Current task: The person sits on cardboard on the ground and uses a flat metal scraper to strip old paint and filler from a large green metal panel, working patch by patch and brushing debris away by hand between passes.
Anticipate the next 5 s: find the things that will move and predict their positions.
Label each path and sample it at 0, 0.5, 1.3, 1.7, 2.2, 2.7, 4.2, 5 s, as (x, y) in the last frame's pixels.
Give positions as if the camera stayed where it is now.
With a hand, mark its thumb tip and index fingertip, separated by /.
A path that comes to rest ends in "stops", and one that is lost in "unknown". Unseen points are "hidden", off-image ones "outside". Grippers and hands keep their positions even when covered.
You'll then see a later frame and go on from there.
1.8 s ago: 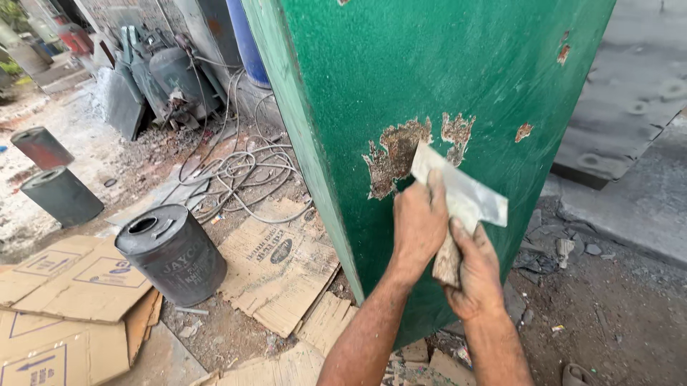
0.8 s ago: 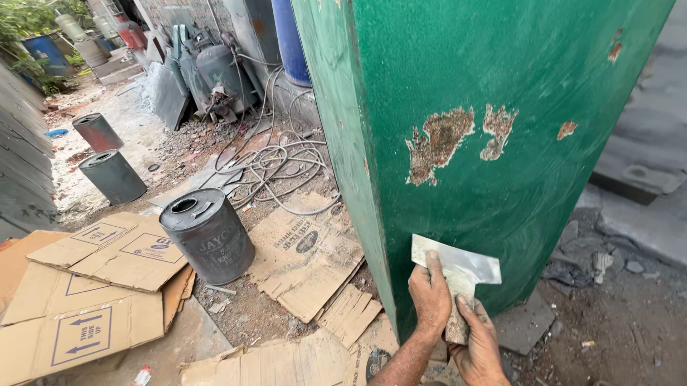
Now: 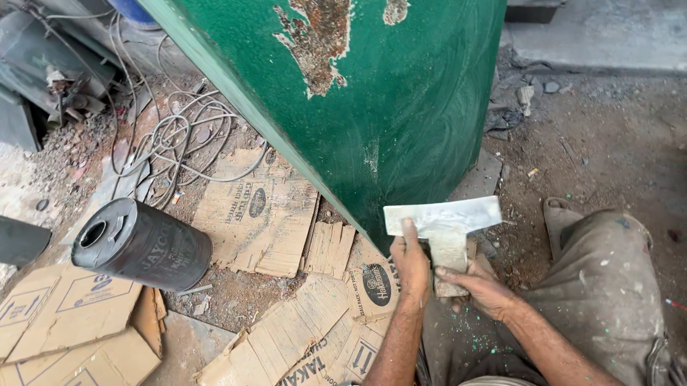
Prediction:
wide T-shaped metal scraper: (445, 232) (518, 217) (520, 210) (508, 224) (503, 210) (497, 158) (406, 191) (394, 196)
left hand: (404, 222)/(423, 225) (386, 168)/(376, 147) (436, 54)/(434, 21) (411, 160)/(438, 133) (375, 202)/(403, 183) (320, 148)/(302, 125) (388, 176)/(383, 196) (373, 185)/(373, 199)
right hand: (440, 267)/(432, 264) (497, 246)/(501, 232) (510, 232)/(509, 221) (507, 238)/(501, 235) (500, 232)/(494, 223) (479, 193)/(493, 174) (410, 195)/(389, 187) (399, 186)/(381, 191)

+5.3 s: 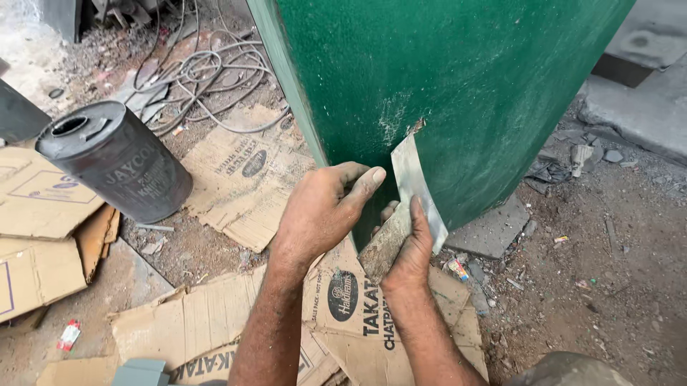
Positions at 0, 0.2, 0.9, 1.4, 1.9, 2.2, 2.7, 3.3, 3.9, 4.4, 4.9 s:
wide T-shaped metal scraper: (411, 204) (412, 193) (425, 190) (484, 205) (540, 114) (510, 92) (526, 83) (523, 98) (531, 83) (478, 99) (470, 114)
left hand: (379, 176)/(372, 184) (384, 191)/(371, 191) (371, 179)/(359, 179) (415, 235)/(423, 226) (272, 90)/(282, 87) (252, 142)/(286, 113) (251, 193)/(281, 162) (258, 182)/(309, 160) (280, 195)/(310, 161) (255, 194)/(285, 165) (250, 191)/(305, 157)
right hand: (420, 192)/(400, 194) (426, 186)/(396, 190) (441, 181)/(415, 184) (462, 213)/(458, 203) (505, 140)/(503, 132) (486, 118)/(488, 114) (485, 111)/(503, 122) (481, 127)/(483, 102) (487, 122)/(490, 91) (473, 126)/(480, 105) (462, 140)/(472, 127)

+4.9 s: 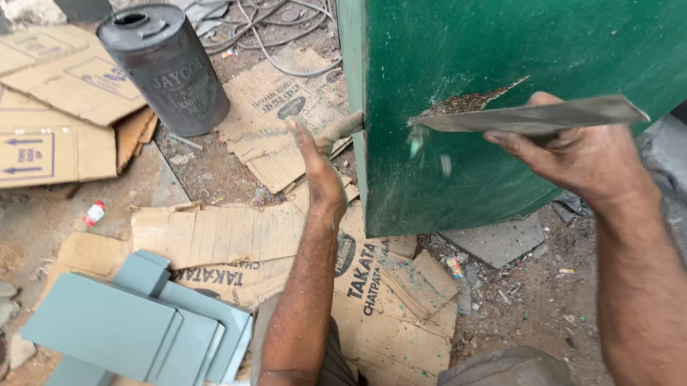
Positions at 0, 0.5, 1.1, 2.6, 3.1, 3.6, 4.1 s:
wide T-shaped metal scraper: (537, 118) (554, 100) (539, 108) (548, 153) (501, 161) (424, 183) (479, 179)
left hand: (292, 132)/(352, 114) (297, 125)/(367, 116) (305, 138)/(376, 134) (302, 135)/(365, 127) (286, 137)/(362, 136) (299, 154)/(364, 160) (292, 156)/(347, 160)
right hand: (517, 143)/(532, 132) (499, 138)/(507, 122) (509, 124)/(521, 108) (511, 149)/(516, 137) (461, 166)/(466, 157) (430, 187)/(430, 183) (461, 179)/(459, 169)

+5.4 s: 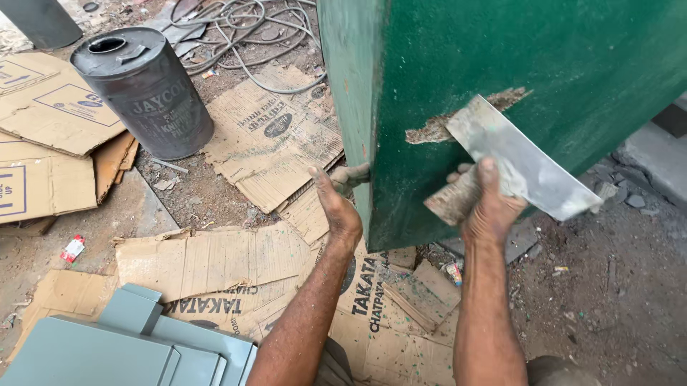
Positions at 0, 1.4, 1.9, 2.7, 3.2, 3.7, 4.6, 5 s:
wide T-shaped metal scraper: (505, 169) (548, 173) (447, 180) (448, 233) (477, 229) (487, 212) (591, 156) (438, 189)
left hand: (310, 174)/(366, 170) (271, 180)/(312, 167) (272, 171)/(333, 162) (334, 110)/(378, 135) (343, 103)/(382, 135) (340, 91)/(378, 133) (329, 94)/(371, 139) (316, 98)/(368, 136)
right hand: (501, 167)/(508, 158) (497, 164)/(503, 154) (436, 185)/(442, 174) (463, 176)/(467, 176) (471, 182)/(488, 170) (490, 167)/(520, 149) (512, 174)/(522, 160) (446, 178)/(480, 155)

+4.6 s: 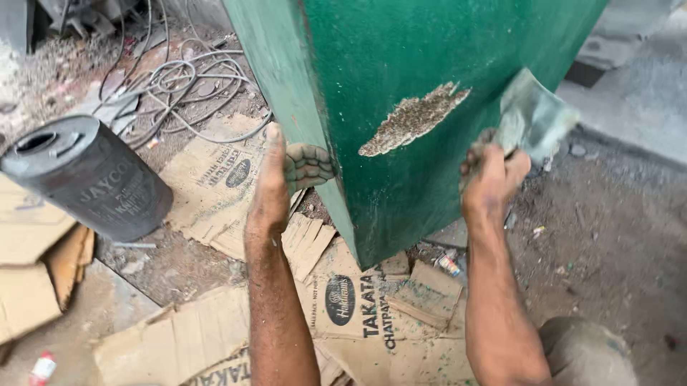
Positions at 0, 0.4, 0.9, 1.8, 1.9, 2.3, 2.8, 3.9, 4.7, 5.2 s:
wide T-shaped metal scraper: (521, 123) (400, 190) (521, 154) (476, 153) (413, 195) (442, 161) (391, 211) (377, 178) (380, 149) (365, 137)
left hand: (271, 131)/(324, 162) (259, 139)/(321, 160) (262, 135)/(309, 150) (164, 143)/(248, 152) (152, 148)/(236, 156) (152, 148)/(240, 157) (165, 141)/(256, 153) (372, 178)/(378, 179) (387, 157)/(399, 176) (374, 160)/(391, 178)
right hand: (461, 157)/(466, 143) (404, 178)/(427, 149) (464, 170)/(477, 153) (412, 175)/(449, 141) (410, 184)/(447, 145) (414, 189)/(446, 138) (399, 216)/(410, 180) (397, 188)/(408, 170) (406, 168)/(410, 154) (400, 168)/(401, 154)

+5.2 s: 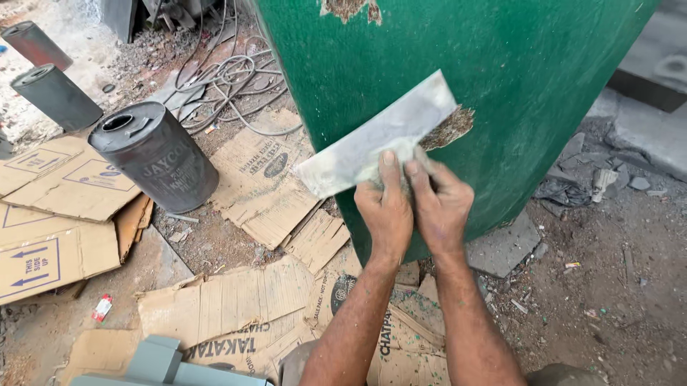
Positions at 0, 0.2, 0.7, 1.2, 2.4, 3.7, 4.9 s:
wide T-shaped metal scraper: (386, 148) (403, 168) (415, 170) (428, 191) (469, 119) (434, 141) (444, 147)
left hand: (391, 172)/(408, 191) (408, 171)/(419, 184) (421, 174)/(427, 196) (416, 198)/(433, 194) (300, 151)/(301, 131) (256, 240)/(272, 207) (284, 210)/(348, 194)
right hand: (417, 182)/(422, 168) (428, 178)/(434, 165) (443, 181)/(443, 169) (471, 221)/(474, 205) (487, 108)/(482, 101) (442, 139)/(437, 130) (458, 157)/(453, 147)

